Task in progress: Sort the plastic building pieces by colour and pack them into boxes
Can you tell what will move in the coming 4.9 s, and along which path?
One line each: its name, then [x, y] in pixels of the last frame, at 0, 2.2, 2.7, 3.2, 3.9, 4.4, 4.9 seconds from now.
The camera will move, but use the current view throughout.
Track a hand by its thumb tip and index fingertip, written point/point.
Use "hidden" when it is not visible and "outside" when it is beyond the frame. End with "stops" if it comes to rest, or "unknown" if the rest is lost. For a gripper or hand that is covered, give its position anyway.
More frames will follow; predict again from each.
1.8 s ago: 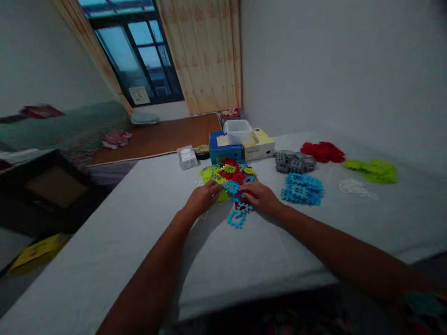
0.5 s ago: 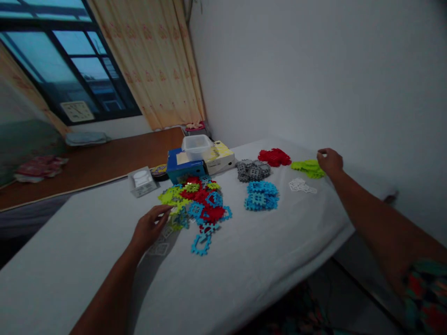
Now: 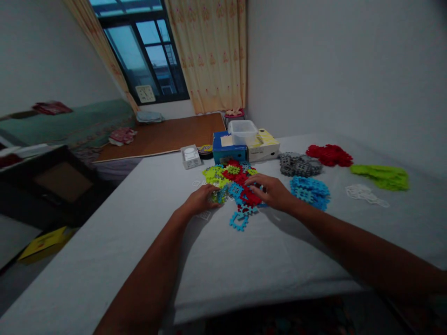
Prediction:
lime green toothed tile: hidden hidden hidden hidden [241, 187] [310, 177] [381, 167]
left hand: [218, 205]/[220, 191] [211, 183]/[213, 177] [220, 195]/[223, 186] [217, 190]/[220, 187] [231, 191]/[233, 189] [221, 186]/[221, 183] [215, 185]/[214, 182]
right hand: [251, 189]/[244, 188] [346, 154]/[341, 154] [242, 197]/[238, 186] [241, 203]/[236, 200] [248, 186]/[246, 182] unknown

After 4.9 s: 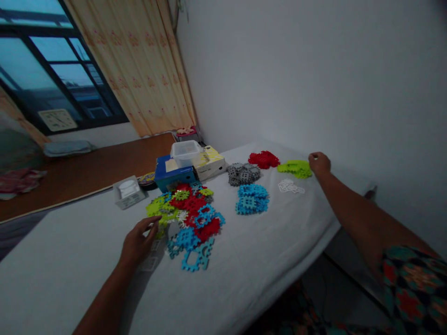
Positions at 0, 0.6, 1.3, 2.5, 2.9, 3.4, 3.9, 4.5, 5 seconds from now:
lime green open frame piece: hidden hidden [173, 228] [309, 155] [317, 171] [312, 179] [312, 179] [312, 179] hidden
lime green open frame piece: [181, 195] [181, 195] [181, 195] [181, 195] [181, 195] [181, 195] [182, 197] [185, 196] [306, 157]
left hand: [160, 224]/[161, 219] [163, 238]/[164, 224] [172, 226]/[177, 226] [177, 226]/[179, 221] [167, 223]/[168, 218] [157, 224]/[154, 213] [169, 230]/[172, 226] [170, 232]/[169, 232] [168, 226]/[166, 226]
right hand: [308, 154]/[306, 154] [208, 216]/[201, 217] [203, 224]/[199, 215] [315, 160]/[316, 157] [325, 169]/[323, 170] [229, 195]/[222, 192] [190, 195]/[188, 191] [189, 200]/[187, 199] [313, 159]/[313, 157]

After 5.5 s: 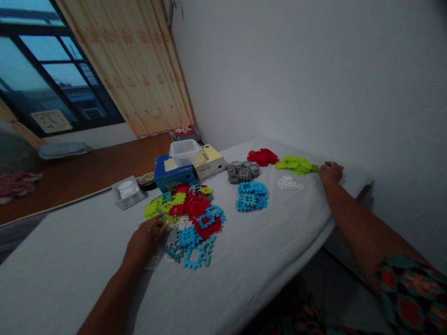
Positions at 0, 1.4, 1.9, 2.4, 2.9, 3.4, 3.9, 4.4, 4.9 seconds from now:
lime green open frame piece: hidden [264, 167] [280, 169] [297, 171] [316, 174] stops
lime green open frame piece: hidden hidden hidden hidden hidden [170, 226] [169, 224] [168, 220] [211, 192]
left hand: [167, 226]/[165, 227] [181, 227]/[185, 218] [169, 222]/[171, 214] [157, 223]/[161, 217] [168, 230]/[170, 229] [168, 233]/[175, 228] [167, 230]/[172, 226] [165, 229]/[171, 225] [161, 229]/[168, 224]
right hand: [326, 165]/[324, 162] [270, 167]/[272, 166] unknown

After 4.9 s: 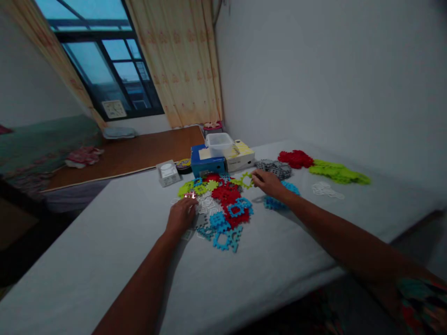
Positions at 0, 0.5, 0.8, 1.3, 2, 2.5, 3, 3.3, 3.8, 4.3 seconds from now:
lime green open frame piece: [247, 181] [371, 170] [362, 178] [364, 179] [364, 179] hidden hidden hidden hidden hidden
lime green square frame piece: [235, 182] [235, 182] [235, 182] [235, 182] [241, 185] [367, 167] hidden hidden hidden hidden
right hand: [253, 178]/[251, 180] [383, 174]/[381, 173] [380, 176]/[376, 174] [240, 189]/[238, 183] [246, 183]/[244, 181] [369, 168]/[369, 168] unknown

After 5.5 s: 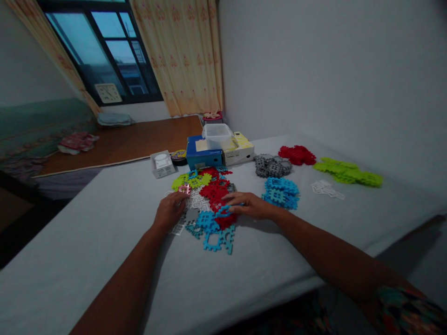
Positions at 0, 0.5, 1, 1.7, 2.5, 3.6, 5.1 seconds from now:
blue square frame piece: [223, 212] [278, 182] [279, 184] hidden hidden hidden hidden
blue toothed frame piece: hidden [238, 211] [238, 211] [275, 185] hidden hidden hidden
red solid toothed piece: hidden [225, 216] [225, 216] [225, 216] [224, 218] [279, 194] [281, 192]
left hand: [185, 201]/[190, 197] [185, 200]/[189, 197] [185, 201]/[190, 197] [185, 200]/[189, 197] [176, 197]/[180, 192] [188, 194]/[189, 189] [212, 206]/[217, 199]
right hand: [232, 211]/[226, 212] [276, 176]/[276, 175] [240, 218]/[232, 212] [269, 182]/[268, 180] [231, 223]/[223, 215] [263, 175]/[259, 174] [244, 183]/[240, 176]

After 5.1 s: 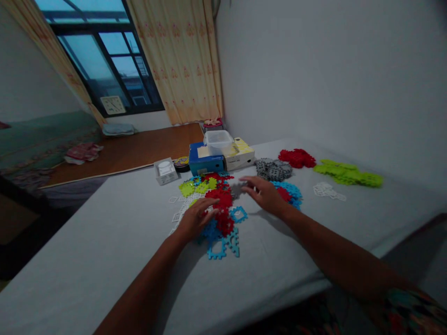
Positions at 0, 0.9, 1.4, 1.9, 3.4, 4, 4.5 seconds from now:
grey toothed piece: [235, 191] [235, 191] [235, 192] [231, 194] [270, 170] hidden hidden
left hand: [216, 211]/[220, 204] [196, 207]/[201, 203] [200, 209]/[202, 207] stops
right hand: [246, 187]/[242, 180] [246, 180]/[241, 176] [236, 197]/[231, 187] [236, 192]/[233, 190] [273, 174]/[270, 169] [236, 202]/[230, 191] [246, 195]/[241, 182]

